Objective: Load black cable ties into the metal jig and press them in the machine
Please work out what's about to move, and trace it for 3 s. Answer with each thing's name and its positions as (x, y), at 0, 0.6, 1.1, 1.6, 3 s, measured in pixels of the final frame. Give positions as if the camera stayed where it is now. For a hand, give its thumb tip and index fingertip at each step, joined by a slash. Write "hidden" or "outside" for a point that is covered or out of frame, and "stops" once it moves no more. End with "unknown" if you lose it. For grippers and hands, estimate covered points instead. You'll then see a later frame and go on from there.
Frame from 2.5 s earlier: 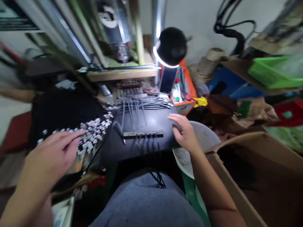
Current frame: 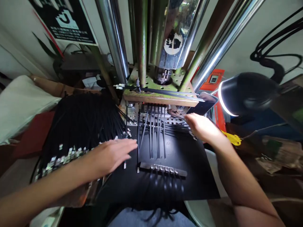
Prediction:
bunch of black cable ties: (154, 134) (154, 134) (166, 147) (163, 123) hidden
bunch of black cable ties: (163, 188) (163, 188) (163, 188) (163, 188) (155, 136)
right hand: (184, 122)/(181, 122) (178, 100)/(176, 100) (198, 148)/(189, 138) (187, 141)/(183, 128) (161, 109)/(156, 103)

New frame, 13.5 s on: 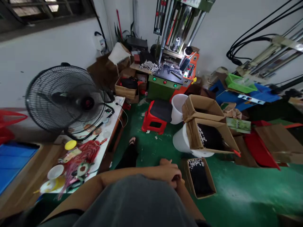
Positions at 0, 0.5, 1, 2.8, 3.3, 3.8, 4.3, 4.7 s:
slotted metal jig bar: hidden hidden (155, 38) (170, 54) (169, 56) (168, 57) (170, 64) (174, 62)
bunch of black cable ties: (168, 68) (168, 68) (168, 68) (164, 70) (164, 72) (164, 74) (166, 79) (167, 71)

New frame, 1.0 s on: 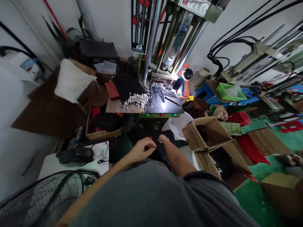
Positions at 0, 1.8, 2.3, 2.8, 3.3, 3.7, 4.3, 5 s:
slotted metal jig bar: (158, 84) (164, 79) (163, 80) (161, 81) (169, 95) (173, 90) (171, 98) (161, 104)
slotted metal jig bar: (172, 101) (172, 101) (172, 101) (172, 101) (172, 101) (172, 101) (168, 102) (162, 106)
bunch of black cable ties: (158, 93) (157, 94) (157, 95) (158, 99) (165, 109) (163, 97) hidden hidden
right hand: (158, 137)/(160, 135) (170, 85)/(167, 84) (166, 79)/(164, 77) unknown

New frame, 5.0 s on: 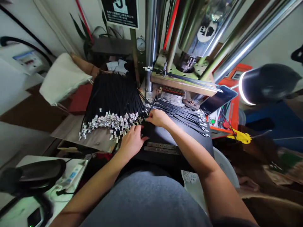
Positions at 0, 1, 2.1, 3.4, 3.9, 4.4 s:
slotted metal jig bar: (161, 146) (161, 146) (161, 146) (165, 143) (171, 143) (169, 145)
bunch of black cable ties: hidden (181, 162) (161, 160) (176, 155) (176, 158) (174, 162)
left hand: (145, 136)/(141, 129) (144, 120)/(148, 120) (164, 146)/(167, 149) (152, 118)/(157, 114) (152, 144)/(159, 143) unknown
right hand: (148, 121)/(151, 120) (174, 146)/(171, 149) (185, 128)/(182, 129) (185, 147)/(184, 147) (188, 149)/(181, 145) (188, 147)/(183, 142)

